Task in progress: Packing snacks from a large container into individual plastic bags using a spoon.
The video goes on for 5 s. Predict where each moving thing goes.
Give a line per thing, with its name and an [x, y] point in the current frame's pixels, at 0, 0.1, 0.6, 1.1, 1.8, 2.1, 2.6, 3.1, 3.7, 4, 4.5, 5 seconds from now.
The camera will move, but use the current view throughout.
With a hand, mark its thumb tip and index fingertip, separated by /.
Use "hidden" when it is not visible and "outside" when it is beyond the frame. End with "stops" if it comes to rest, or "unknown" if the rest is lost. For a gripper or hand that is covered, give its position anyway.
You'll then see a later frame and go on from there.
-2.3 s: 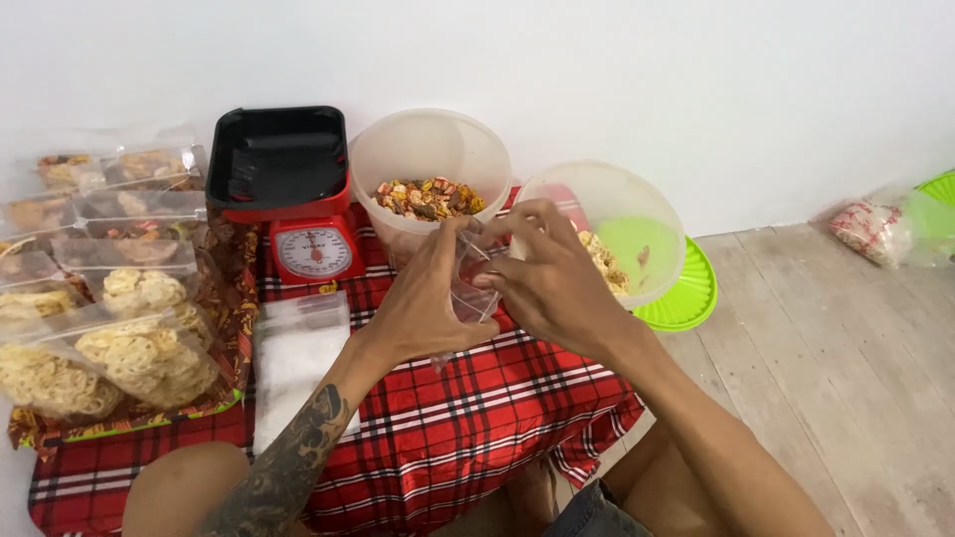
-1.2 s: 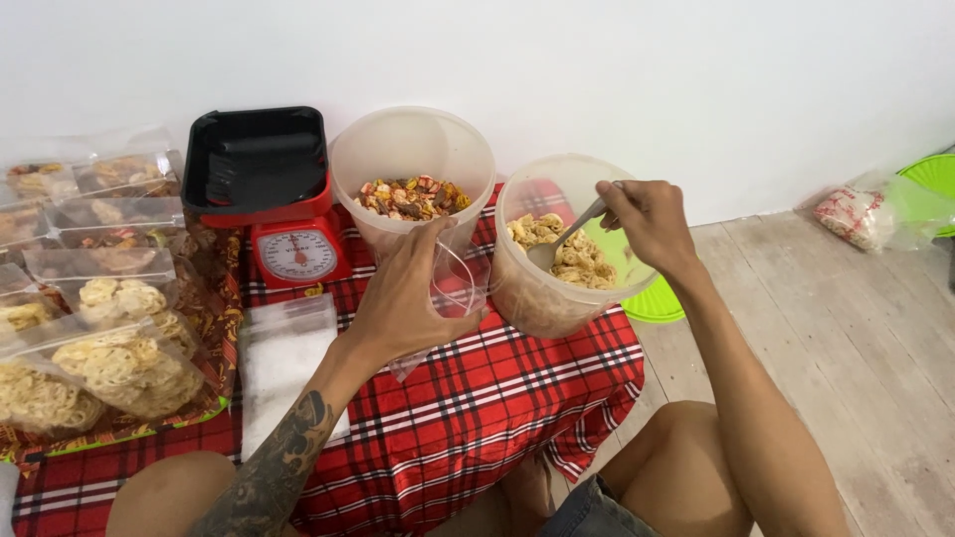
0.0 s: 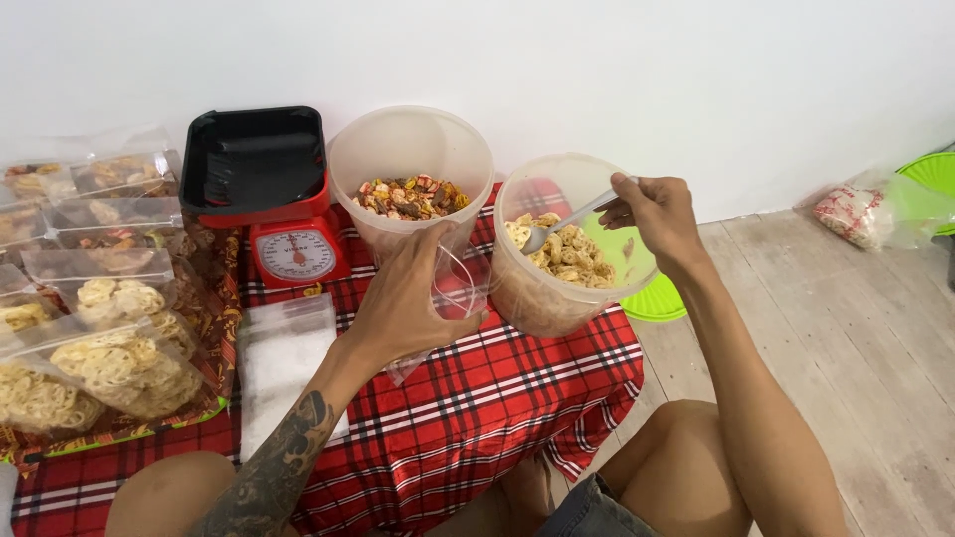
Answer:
metal spoon: [570, 219] [573, 215] [556, 220] [469, 263] [498, 241] [510, 232] [528, 217] [551, 230] [563, 233] [573, 225] [586, 210] [584, 214]
left hand: [482, 320]/[454, 225] [483, 320]/[454, 225] [481, 324]/[453, 228] [493, 334]/[466, 246] [486, 333]/[460, 249] [481, 336]/[463, 243] [476, 324]/[449, 245] [479, 325]/[452, 245] [480, 327]/[454, 248] [486, 328]/[459, 237] stops
right hand: [620, 179]/[607, 195] [629, 174]/[616, 190] [607, 169]/[594, 200] [476, 244]/[490, 260] [451, 283]/[468, 292] [450, 288]/[468, 297] [592, 170]/[590, 201] [576, 194]/[575, 221] [593, 195]/[587, 215] [616, 184]/[609, 207] [641, 170]/[629, 185] [636, 172]/[625, 189]

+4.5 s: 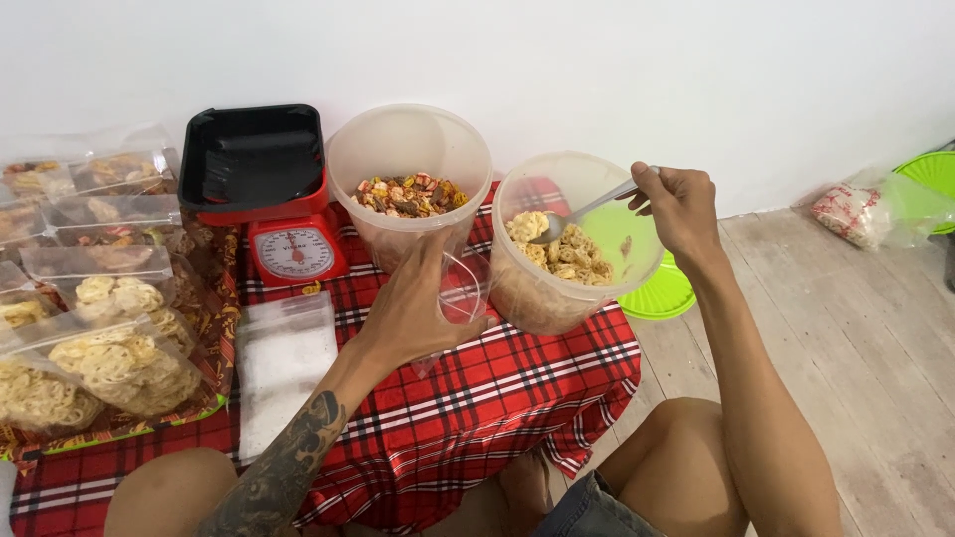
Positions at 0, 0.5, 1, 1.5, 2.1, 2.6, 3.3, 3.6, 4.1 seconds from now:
clear plastic zip bag: [457, 298] [457, 297] [456, 298] [460, 287] [459, 281] [452, 281] [445, 280] [437, 273] [420, 264]
metal spoon: [586, 207] [584, 212] [549, 221] [461, 263] [464, 268] [586, 208] [572, 235] [575, 225] [575, 225]
left hand: [487, 324]/[457, 227] [488, 320]/[456, 229] [492, 322]/[457, 228] [494, 318]/[459, 218] [490, 310]/[454, 211] [487, 305]/[448, 206] [485, 305]/[442, 203] [479, 298]/[430, 192] [480, 281]/[409, 177]
right hand: [641, 168]/[629, 183] [636, 170]/[625, 187] [604, 168]/[594, 189] [472, 245]/[483, 259] [493, 244]/[488, 255] [632, 160]/[634, 181] [587, 183]/[590, 176] [680, 295]/[706, 322] [689, 368]/[663, 306]

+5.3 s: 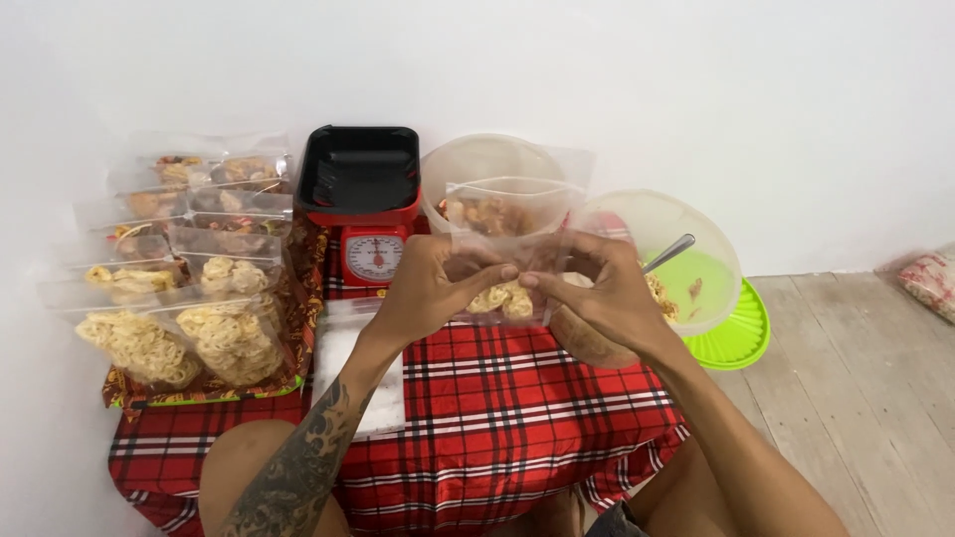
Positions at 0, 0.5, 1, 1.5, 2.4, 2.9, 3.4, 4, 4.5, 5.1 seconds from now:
clear plastic zip bag: [510, 239] [529, 251] [534, 257] [539, 241] [588, 195] [600, 194] [523, 266] [535, 231] [541, 263] [539, 264]
left hand: [515, 280]/[514, 273] [519, 282]/[521, 271] [512, 280]/[514, 268] [512, 276]/[516, 269] [505, 256]/[502, 275] [504, 255]/[500, 272] [502, 270]/[513, 286] [533, 279]/[493, 199] [530, 292]/[518, 285] [525, 282]/[513, 265]
right hand: [523, 286]/[523, 259] [527, 281]/[532, 263] [523, 289]/[530, 270] [519, 289]/[528, 276] [541, 237]/[558, 233] [578, 206]/[576, 213] [522, 281]/[533, 235] [519, 307]/[493, 246] [533, 296]/[538, 256] [529, 291]/[532, 268]

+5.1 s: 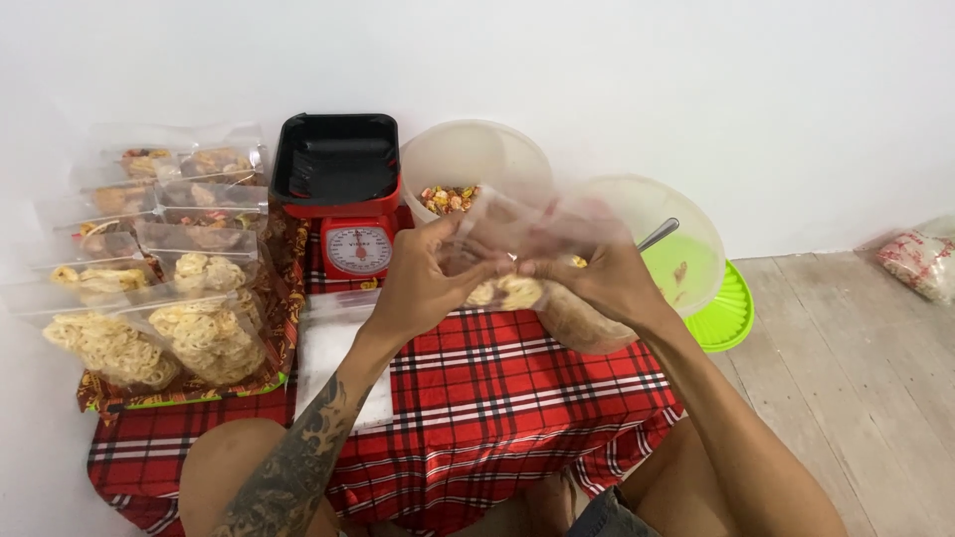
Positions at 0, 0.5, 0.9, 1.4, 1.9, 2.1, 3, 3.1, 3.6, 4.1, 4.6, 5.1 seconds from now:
clear plastic zip bag: [522, 246] [544, 221] [528, 208] [499, 206] [504, 215] [514, 246] [518, 245] [521, 246] [525, 224] [525, 223] [530, 232] [538, 242]
left hand: [509, 265]/[496, 248] [516, 279]/[507, 236] [516, 283]/[516, 264] [503, 263]/[502, 245] [498, 261]/[496, 251] [508, 273]/[502, 260] [503, 262]/[488, 237] [509, 265]/[490, 241] [503, 264]/[490, 264] [502, 263]/[491, 261] [502, 265]/[494, 266] [513, 281]/[504, 277]
right hand: [513, 274]/[516, 251] [522, 269]/[529, 256] [516, 295]/[524, 245] [518, 286]/[527, 247] [510, 282]/[523, 258] [515, 273]/[519, 253] [507, 284]/[510, 254] [511, 280]/[515, 243] [506, 283]/[512, 271] [507, 285]/[513, 267] [506, 294]/[513, 274] [513, 279]/[517, 265]

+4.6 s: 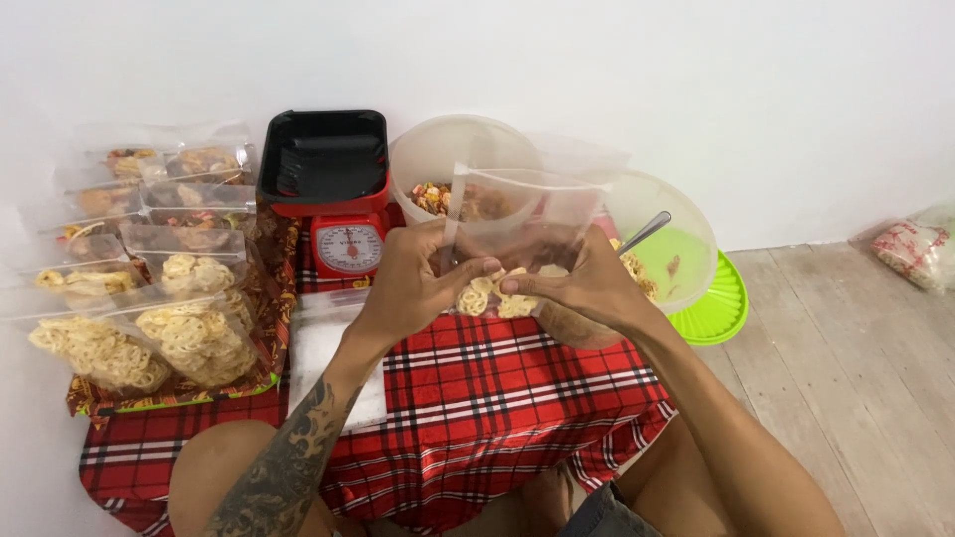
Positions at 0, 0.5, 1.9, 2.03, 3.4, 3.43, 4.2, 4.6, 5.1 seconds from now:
clear plastic zip bag: [522, 230] [531, 240] [488, 212] [481, 222] [495, 287] [494, 288] [489, 289] stops
metal spoon: [643, 233] [643, 233] [643, 233] [643, 233] [628, 264] [627, 265] [613, 226] [610, 238] [604, 233]
left hand: [495, 264]/[487, 265] [505, 280]/[497, 276] [505, 258]/[476, 220] [513, 265]/[485, 176] [532, 330]/[499, 224] [532, 329]/[499, 226] [532, 331]/[504, 219] [527, 334]/[504, 232] [526, 331]/[503, 234]
right hand: [499, 293]/[506, 272] [507, 277]/[511, 264] [471, 316]/[533, 198] [477, 313]/[522, 201] [646, 265]/[649, 247] [646, 269]/[649, 252] [630, 208]/[624, 210] [621, 220]/[616, 224] [613, 213]/[609, 218]

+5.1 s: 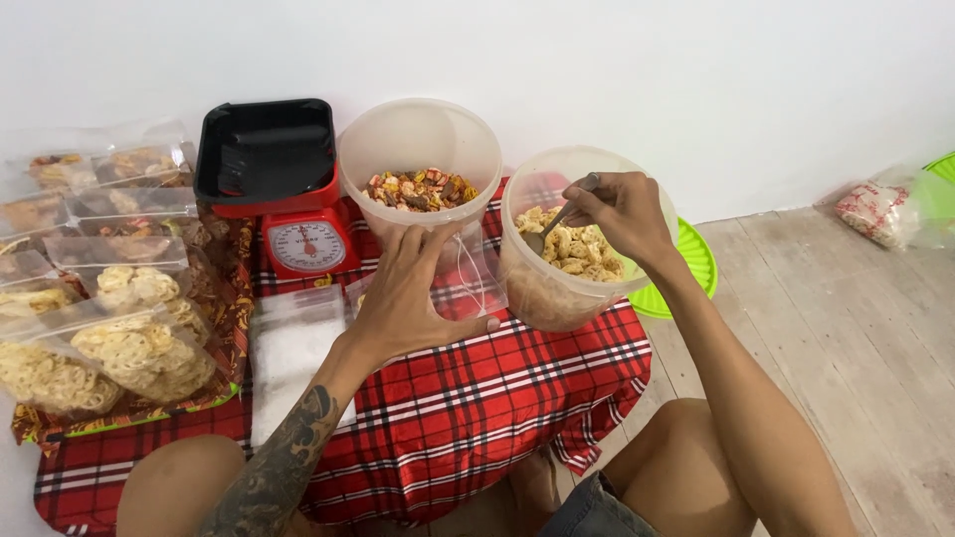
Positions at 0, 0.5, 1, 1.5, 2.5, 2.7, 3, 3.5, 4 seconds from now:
metal spoon: [558, 218] [562, 218] [573, 226] [587, 215] [460, 256] [455, 256] [459, 257] [467, 259] hidden
left hand: [491, 323]/[462, 225] [492, 318]/[456, 224] [496, 318]/[458, 225] [500, 318]/[462, 225] [495, 324]/[453, 230] [492, 330]/[453, 243] [484, 331]/[453, 251] [478, 337]/[454, 251] [474, 339]/[459, 253]
right hand: [572, 196]/[569, 201] [579, 198]/[577, 201] [593, 202]/[586, 206] [617, 189]/[610, 194] [484, 236]/[493, 263] [468, 266]/[482, 284] [476, 274]/[482, 284] [489, 265]/[487, 266] [480, 269]/[481, 277]

